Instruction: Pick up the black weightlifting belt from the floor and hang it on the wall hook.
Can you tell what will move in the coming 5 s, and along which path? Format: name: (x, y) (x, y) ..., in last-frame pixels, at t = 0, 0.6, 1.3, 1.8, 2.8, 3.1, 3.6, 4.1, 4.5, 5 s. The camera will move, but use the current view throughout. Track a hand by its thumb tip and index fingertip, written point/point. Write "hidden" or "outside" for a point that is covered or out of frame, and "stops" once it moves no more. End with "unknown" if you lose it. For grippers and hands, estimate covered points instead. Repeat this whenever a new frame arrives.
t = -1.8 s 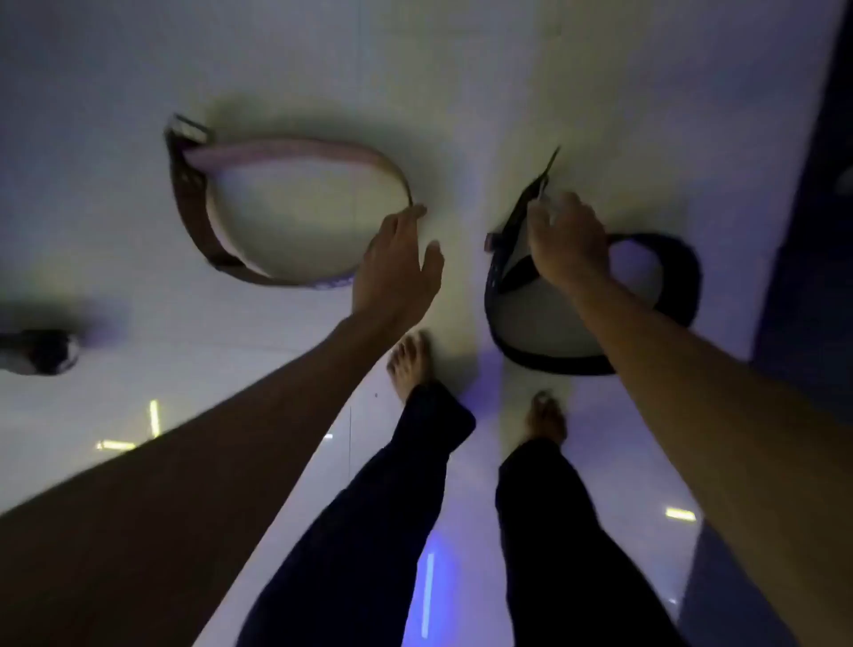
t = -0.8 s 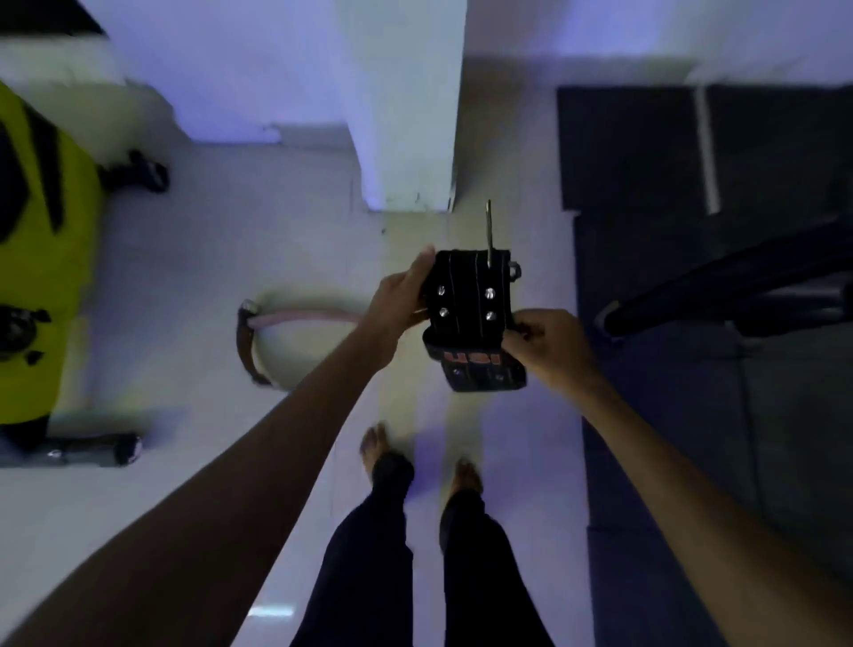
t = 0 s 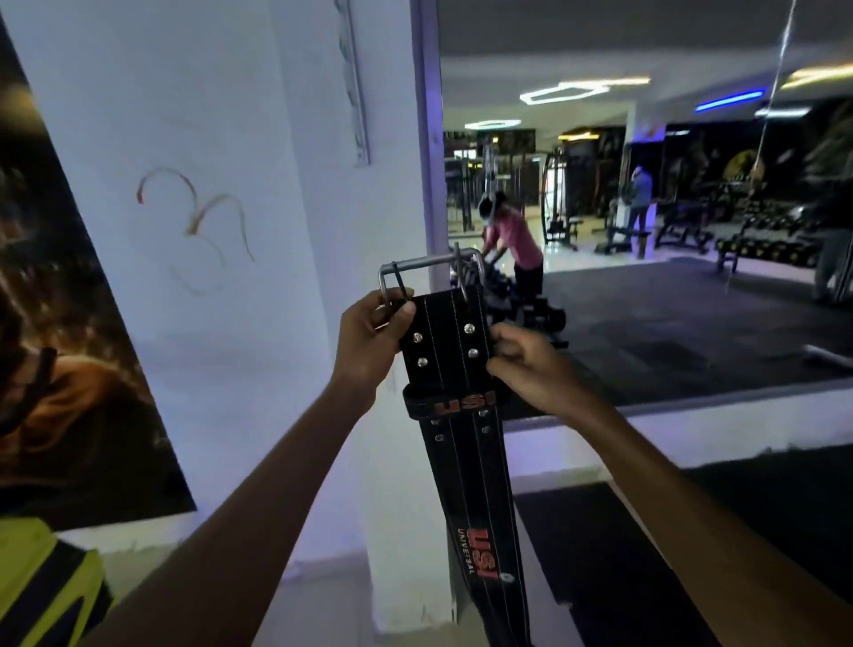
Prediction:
black USI weightlifting belt: (477, 520) (409, 418) (418, 395) (418, 354) (431, 373) (432, 366) (431, 379) (453, 400) (455, 403) (459, 390)
left hand: (409, 311)/(412, 299) (371, 112)/(375, 114) (348, 72)/(350, 72) (347, 29)/(349, 30) (353, 71)/(361, 86) (391, 267)/(394, 252) (417, 349)/(422, 340) (364, 235)/(395, 251) (383, 158)/(342, 108) (400, 167)/(396, 126)
right hand: (486, 362)/(478, 359) (447, 214)/(444, 195) (427, 375)/(430, 358) (423, 356)/(431, 347) (406, 64)/(415, 63) (420, 73)/(426, 69) (437, 76)/(445, 69) (440, 113)/(446, 106) (433, 132)/(468, 104) (451, 144)/(452, 127)

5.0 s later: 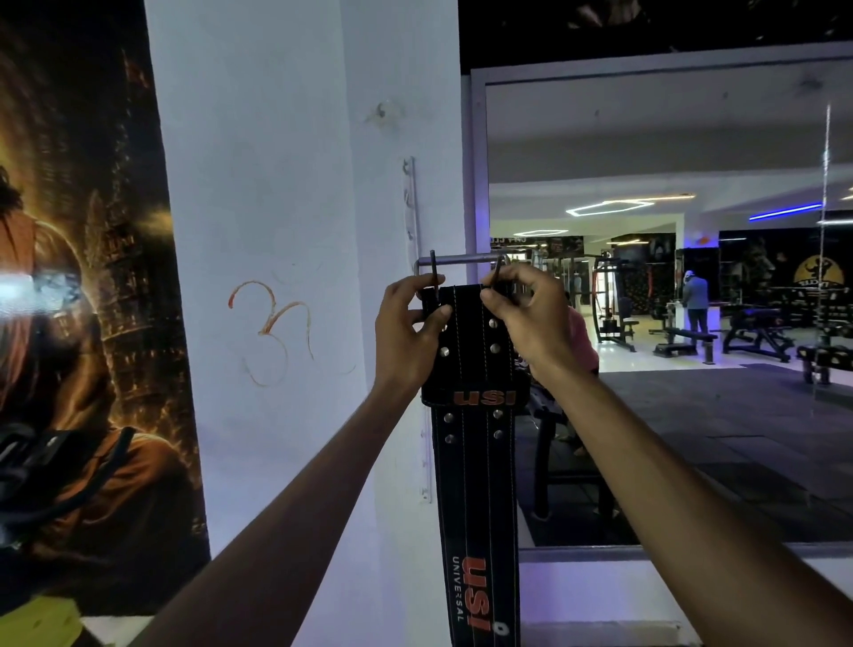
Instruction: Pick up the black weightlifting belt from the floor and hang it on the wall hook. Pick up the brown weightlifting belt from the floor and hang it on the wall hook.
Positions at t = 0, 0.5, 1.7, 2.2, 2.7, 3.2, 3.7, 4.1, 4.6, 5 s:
black USI weightlifting belt: (478, 540) (492, 519) (429, 425) (418, 410) (421, 414) (427, 419) (426, 425) (416, 435) stops
left hand: (441, 310)/(440, 279) (453, 303)/(452, 285) (412, 288)/(395, 263) (402, 281)/(387, 258) (404, 289)/(392, 276) (399, 279)/(398, 286) (401, 308)/(401, 305) (382, 337)/(378, 332) (322, 558)/(327, 554) outside
right hand: (485, 294)/(485, 283) (496, 286)/(494, 277) (438, 280)/(439, 276) (425, 273)/(425, 269) (426, 283)/(426, 280) (423, 277)/(430, 277) (430, 312)/(438, 295) (437, 338)/(436, 327) (397, 547)/(392, 538) outside

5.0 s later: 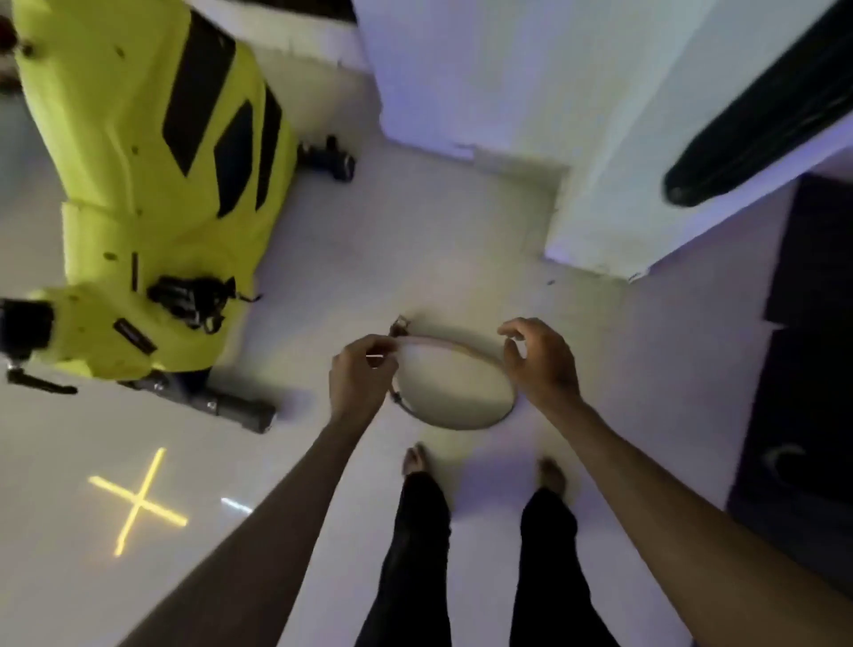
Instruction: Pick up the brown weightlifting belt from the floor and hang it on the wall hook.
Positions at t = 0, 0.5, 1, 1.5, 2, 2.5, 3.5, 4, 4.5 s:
brown-lined Rishi Fitness weightlifting belt: (473, 426) (438, 426) (455, 432) (471, 393) outside hidden hidden hidden hidden
left hand: (395, 357)/(402, 349) (357, 396)/(362, 393) (366, 371)/(369, 366) (462, 318)/(463, 290) unknown
right hand: (509, 345)/(500, 336) (383, 352)/(393, 354) (394, 369)/(394, 356) (473, 365)/(479, 331) unknown

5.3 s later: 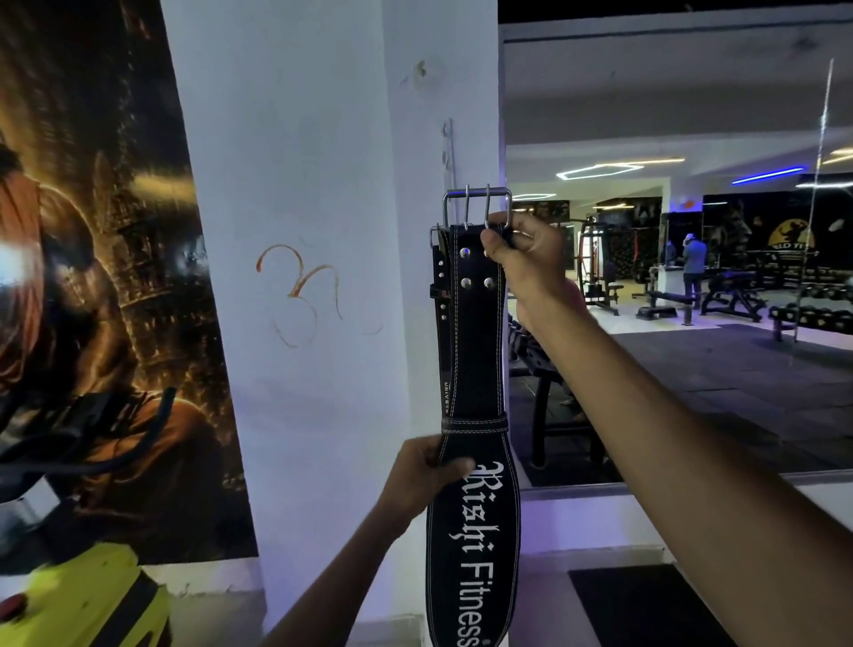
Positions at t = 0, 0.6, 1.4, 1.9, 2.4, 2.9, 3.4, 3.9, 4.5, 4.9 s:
brown-lined Rishi Fitness weightlifting belt: (475, 527) (497, 542) (498, 556) (543, 514) (497, 427) (467, 364) (466, 334) (455, 319) stops
left hand: (468, 467)/(471, 453) (485, 563)/(475, 556) (485, 273)/(469, 260) (514, 270)/(516, 240) (473, 258)/(476, 242) (460, 231)/(450, 206) (451, 198)/(438, 177) (440, 183)/(436, 167) (442, 183)/(429, 170) (443, 171)/(442, 183)
right hand: (487, 240)/(490, 224) (500, 244)/(500, 226) (511, 257)/(541, 240) (533, 261)/(536, 245) (494, 243)/(497, 237) (475, 218)/(476, 217) (462, 186)/(462, 185) (451, 167)/(453, 170) (447, 170)/(455, 173) (451, 166)/(461, 163)

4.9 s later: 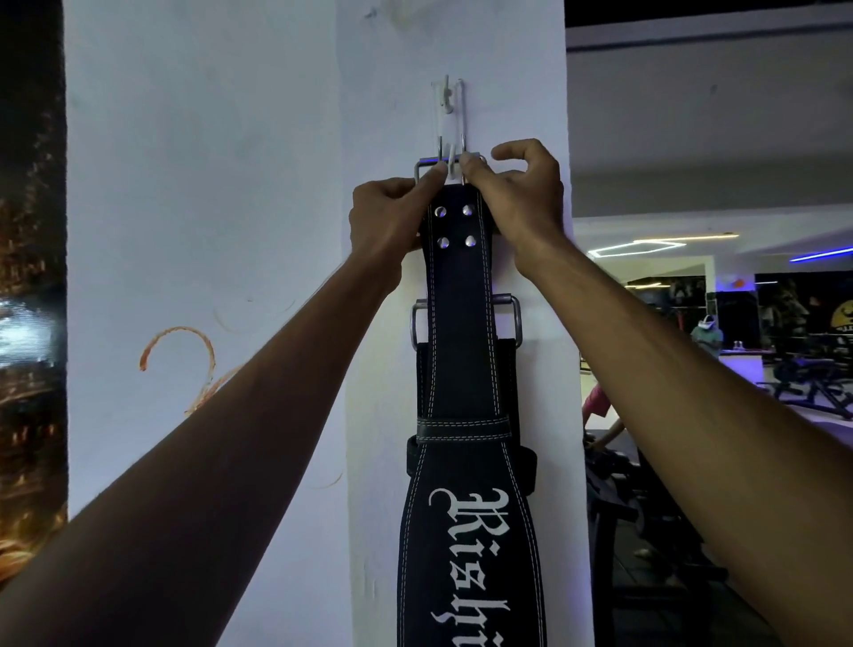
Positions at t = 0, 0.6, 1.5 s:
brown-lined Rishi Fitness weightlifting belt: (472, 574) (474, 572) (467, 600)
left hand: (442, 169)/(443, 200) (432, 188)/(429, 192) (419, 269)/(423, 262)
right hand: (460, 151)/(486, 154) (466, 177)/(485, 170) (488, 251)/(492, 217)

